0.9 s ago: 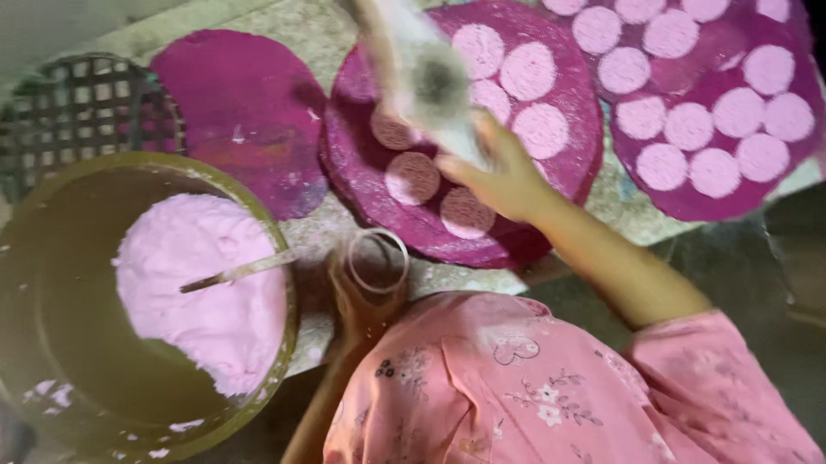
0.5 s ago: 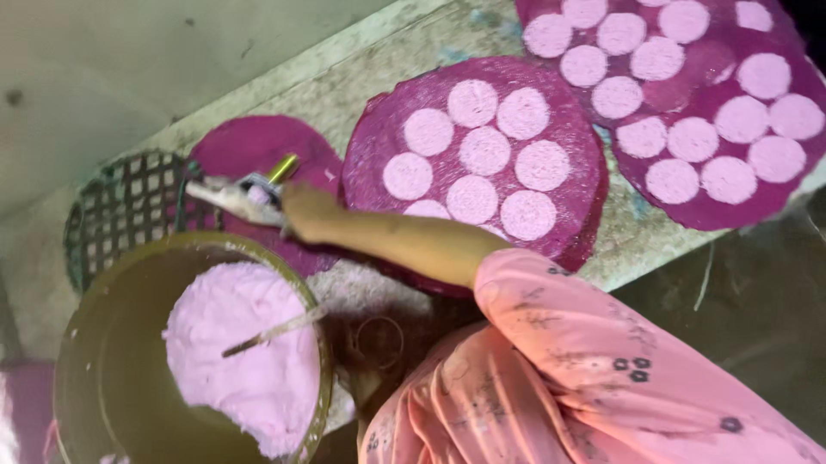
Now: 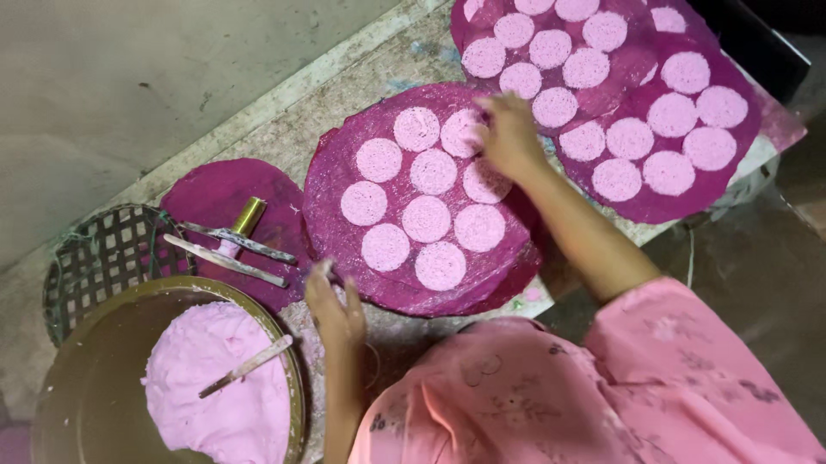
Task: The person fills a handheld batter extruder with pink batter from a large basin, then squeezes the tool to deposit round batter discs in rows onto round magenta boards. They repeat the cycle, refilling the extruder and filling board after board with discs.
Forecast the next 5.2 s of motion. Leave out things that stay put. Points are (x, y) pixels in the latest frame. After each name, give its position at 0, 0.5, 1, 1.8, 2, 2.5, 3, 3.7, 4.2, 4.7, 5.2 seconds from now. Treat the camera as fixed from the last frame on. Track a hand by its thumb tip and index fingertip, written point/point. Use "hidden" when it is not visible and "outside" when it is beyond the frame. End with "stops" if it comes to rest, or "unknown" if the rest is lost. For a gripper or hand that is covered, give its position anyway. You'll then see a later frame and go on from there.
metal batter extruder with brass barrel: (235, 245) (235, 245) (235, 245) (235, 245) (235, 245) (235, 245) (235, 245) (217, 240) (345, 109) (420, 207) (375, 215)
white ring mold: (363, 365) (363, 365) (363, 365) (363, 365) (363, 365) (363, 365) (363, 365) (363, 365) (375, 275) (383, 246) (383, 246)
round magenta sheet with batter discs: (421, 196) (424, 195) (428, 196) (429, 187) (468, 187) (640, 137) (614, 133) stops
left hand: (348, 281)/(328, 262) (337, 246)/(317, 235) (345, 224)/(329, 222) (334, 182)/(326, 189) (384, 148)/(380, 150) (556, 82)/(547, 76) (326, 259)/(317, 256) (341, 367)/(314, 353) (364, 285)/(350, 277) (268, 234)/(317, 179) (248, 251)/(285, 238)
right hand: (471, 126)/(474, 100) (501, 150)/(519, 121) (500, 145)/(515, 120) (518, 132)/(512, 126) (581, 128)/(570, 127) (751, 149)/(759, 146) (549, 147)/(549, 132) (224, 280)/(221, 235) (403, 184)/(382, 185) (472, 191)/(479, 227) (404, 200)/(454, 212)

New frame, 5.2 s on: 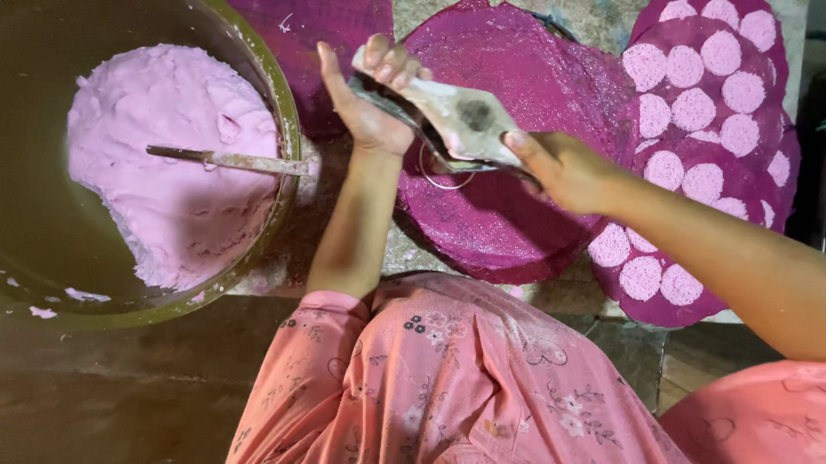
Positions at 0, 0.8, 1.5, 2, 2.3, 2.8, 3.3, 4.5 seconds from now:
metal batter extruder with brass barrel: (462, 126) (453, 124) (482, 102) (517, 93) (575, 112) (614, 160) (402, 363) (451, 206)
white ring mold: (447, 164) (447, 164) (447, 164) (447, 164) (450, 159) (482, 75) (485, 115) (485, 115)
left hand: (315, 48)/(367, 71) (321, 33)/(369, 68) outside/(409, 30) (412, 110)/(401, 86) (448, 197)/(432, 107) (512, 165)/(538, 51) (403, 333)/(430, 311) (437, 237)/(444, 218)
right hand: (514, 138)/(531, 187) (499, 141)/(500, 158) (531, 115)/(533, 133) (562, 126)/(547, 156) (618, 162)/(569, 183) (622, 226)/(589, 218) (518, 418)/(515, 333) (576, 280)/(606, 194)

